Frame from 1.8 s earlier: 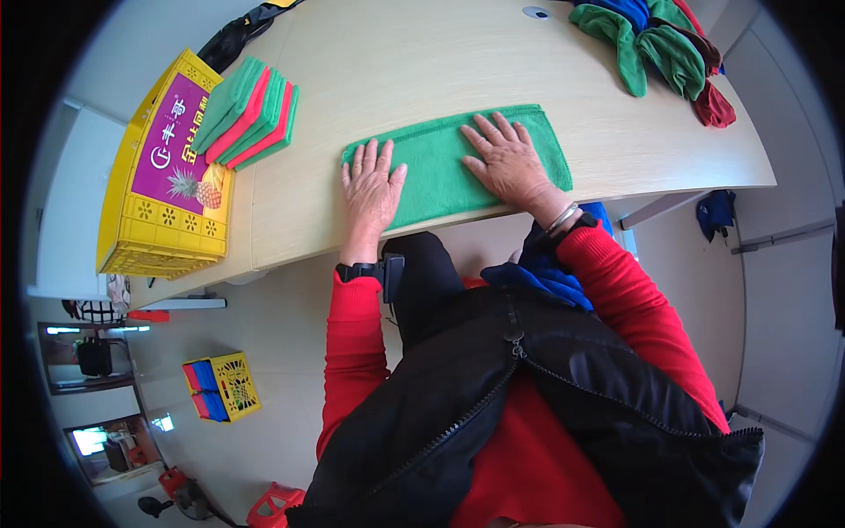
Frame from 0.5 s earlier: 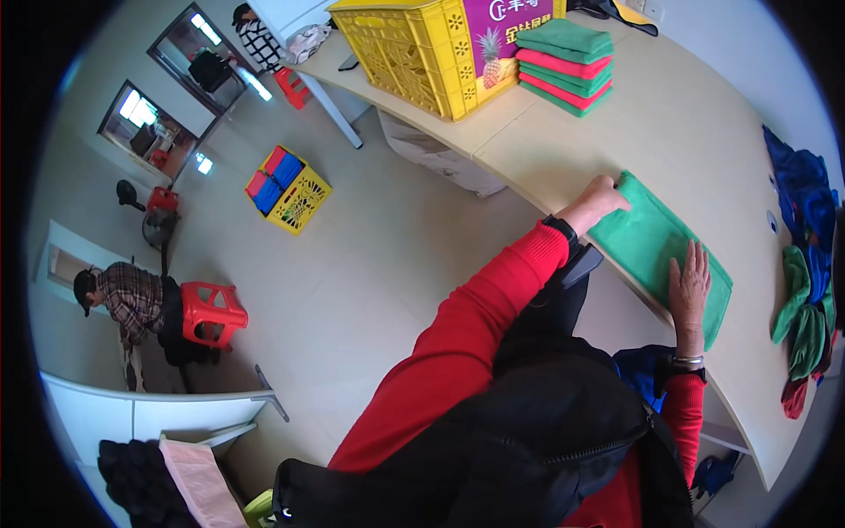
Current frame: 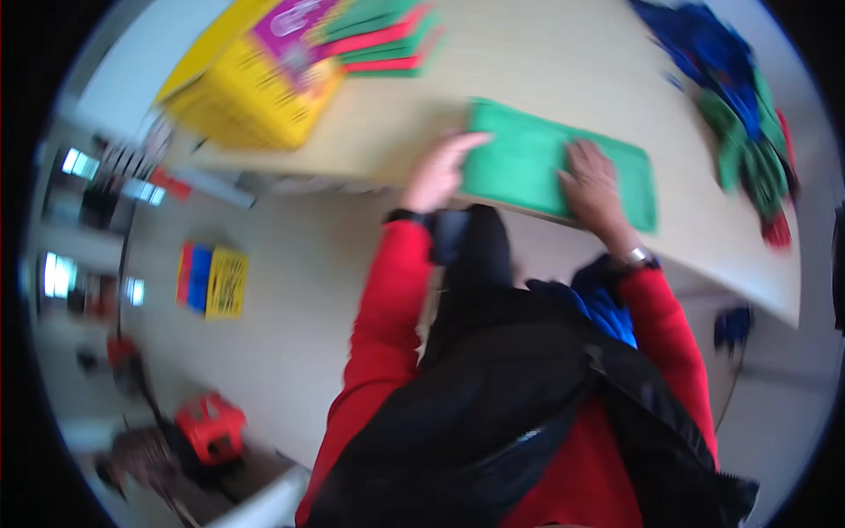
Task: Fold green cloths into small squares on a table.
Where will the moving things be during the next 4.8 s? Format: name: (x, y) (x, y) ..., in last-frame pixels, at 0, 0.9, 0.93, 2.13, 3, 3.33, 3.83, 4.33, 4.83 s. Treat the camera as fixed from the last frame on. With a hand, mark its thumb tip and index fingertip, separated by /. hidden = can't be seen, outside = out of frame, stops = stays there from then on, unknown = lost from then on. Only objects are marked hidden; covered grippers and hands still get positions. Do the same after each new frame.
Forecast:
green cloth: (548, 168) (610, 141) (614, 139) (682, 161) (680, 146) (662, 148) (634, 150) (648, 148) (652, 151)
left hand: (463, 168)/(488, 138) (570, 82)/(571, 81) (578, 78)/(578, 78) (675, 130)/(663, 124) (651, 163)/(650, 130) (652, 169)/(649, 132) (627, 130)/(611, 101) (645, 171)/(638, 136) (651, 149)/(643, 118)
right hand: (563, 174)/(572, 144) (608, 138)/(615, 118) (610, 140)/(617, 120) (643, 210)/(649, 183) (661, 172)/(660, 153) (657, 146)/(664, 126) unknown

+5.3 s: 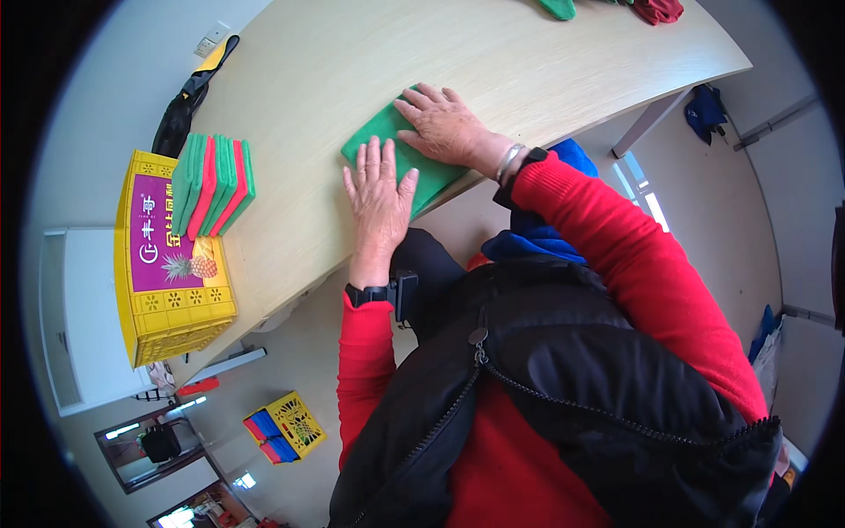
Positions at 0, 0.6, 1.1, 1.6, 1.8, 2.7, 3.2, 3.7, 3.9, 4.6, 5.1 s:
green cloth: (407, 149) (415, 152) (381, 159) (363, 169) (370, 163) (357, 182) (359, 190) (352, 176) (358, 181) (354, 168) (360, 175)
left hand: (416, 172)/(384, 142) (420, 216)/(400, 171) (411, 225)/(402, 195) (356, 169)/(342, 153) (363, 162)/(341, 143) (351, 173)/(330, 152) (348, 184)/(324, 167) (358, 195)/(336, 177) (353, 178)/(330, 161) unknown
right hand: (399, 138)/(399, 104) (461, 146)/(457, 107) (430, 119)/(420, 105) (365, 159)/(358, 124) (368, 160)/(366, 122) (354, 174)/(344, 141) (359, 185)/(348, 155) (361, 194)/(344, 167) (355, 175)/(341, 148) (356, 174)/(352, 138) (365, 164)/(366, 126)

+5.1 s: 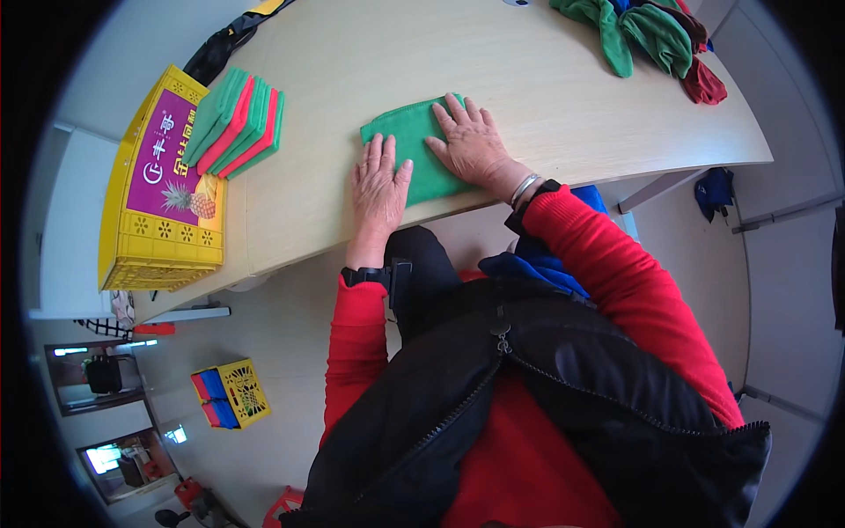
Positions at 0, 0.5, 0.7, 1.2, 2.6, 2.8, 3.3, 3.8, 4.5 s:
green cloth: (419, 149) (415, 151) (411, 160) (404, 190) (396, 206) (391, 197) (405, 194) (384, 258) (382, 228)
left hand: (408, 163)/(386, 139) (418, 149)/(394, 126) (400, 160)/(375, 142) (388, 243)/(367, 220) (432, 277)/(430, 251) (418, 246)/(404, 216) (395, 170)/(366, 149) (418, 261)/(364, 223) (437, 238)/(379, 195)
right hand: (428, 141)/(438, 105) (416, 150)/(417, 116) (415, 157)/(414, 123) (390, 203)/(382, 168) (381, 219)/(359, 196) (397, 180)/(382, 152) (398, 174)/(381, 146) (393, 227)/(372, 194) (398, 197)/(377, 170)

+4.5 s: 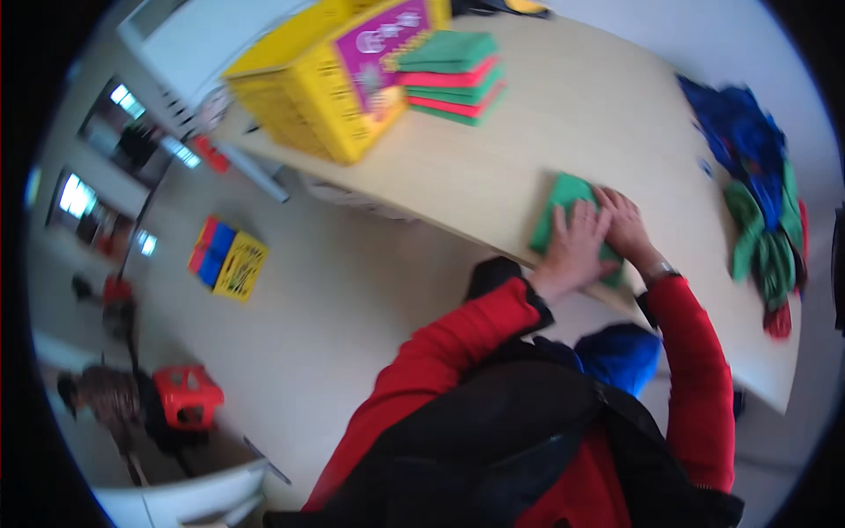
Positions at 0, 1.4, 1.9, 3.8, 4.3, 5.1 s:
green cloth: (576, 228) (616, 210) (583, 221) (518, 21) (548, 14) (548, 30)
left hand: (614, 264)/(605, 207) (608, 240)/(594, 197) (529, 245)/(535, 250) (461, 22)/(464, 32) (505, 24)/(502, 14) (633, 209)/(637, 194)
right hand: (597, 218)/(596, 189) (602, 201)/(605, 176) (587, 206)/(598, 180) unknown

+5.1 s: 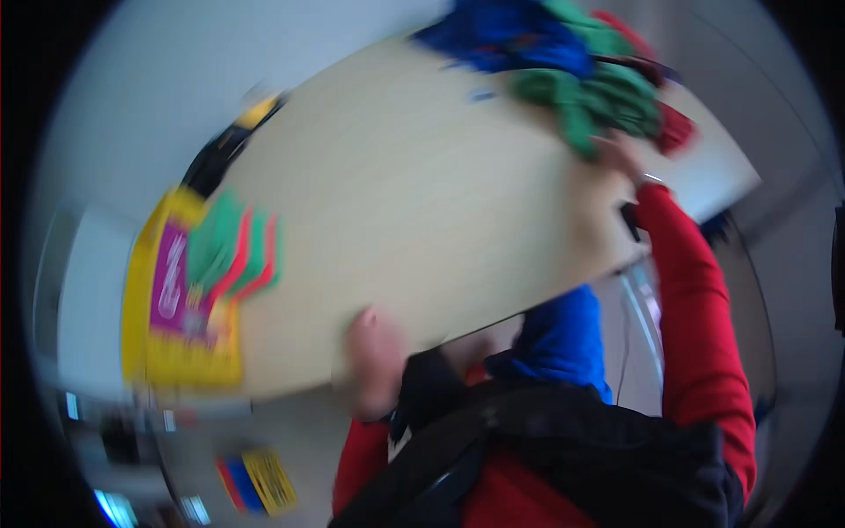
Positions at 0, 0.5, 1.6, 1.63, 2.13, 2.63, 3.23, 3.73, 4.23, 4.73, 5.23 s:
green cloth: (561, 103) (451, 173) (388, 349) (385, 345) (342, 309) (361, 276) (336, 296) (400, 295) (402, 310) (391, 323) (394, 328)
left hand: (394, 330)/(384, 315) (369, 359)/(356, 346) (347, 343)/(339, 336) (348, 351)/(340, 344) (219, 357)/(209, 345) (194, 250)/(192, 244) (156, 268)/(156, 259) (277, 267)/(278, 269) (344, 389)/(338, 380) (339, 404)/(333, 395) (320, 386)/(316, 382)
right hand: (593, 138)/(596, 142) (459, 219)/(459, 205) (365, 289)/(343, 283) (363, 284)/(342, 278) (433, 138)/(421, 132) (448, 95)/(449, 92) (452, 89)/(455, 98) (431, 183)/(434, 173) (497, 336)/(484, 320) (494, 349)/(485, 341) (491, 330)/(487, 326)

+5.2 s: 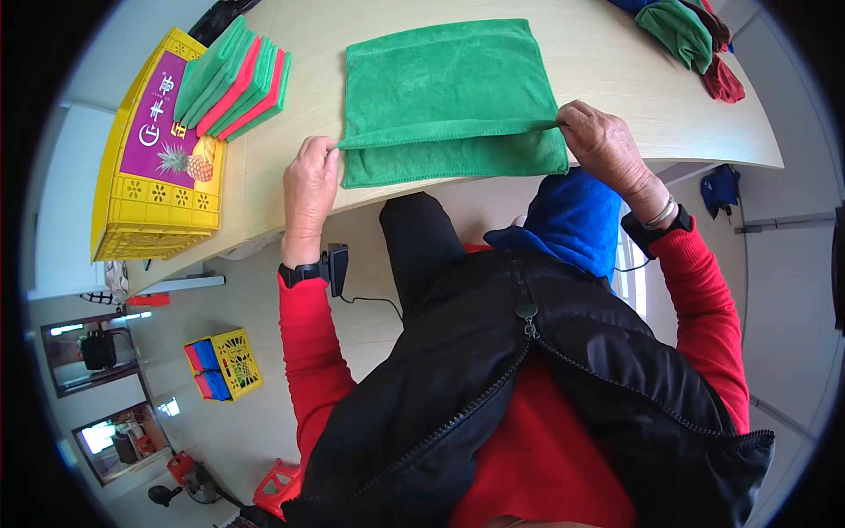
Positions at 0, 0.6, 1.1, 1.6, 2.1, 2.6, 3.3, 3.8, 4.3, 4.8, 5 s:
green cloth: (449, 100) (473, 94) (476, 91) (478, 95) (457, 101) (446, 91) (449, 55) (454, 1) outside outside outside
left hand: (333, 156)/(331, 149) (358, 163)/(359, 158) (355, 156)/(357, 149) (357, 166)/(359, 155) (345, 174)/(349, 164) (357, 187)/(349, 172) (297, 116)/(291, 104) (155, 4)/outside (161, 23)/(175, 11) (171, 8)/(191, 4) outside
right hand: (567, 128)/(563, 122) (578, 144)/(575, 137) (580, 136)/(578, 130) (576, 164)/(573, 153) (565, 168)/(559, 157) (564, 123)/(564, 114) (589, 33)/(588, 26) unknown

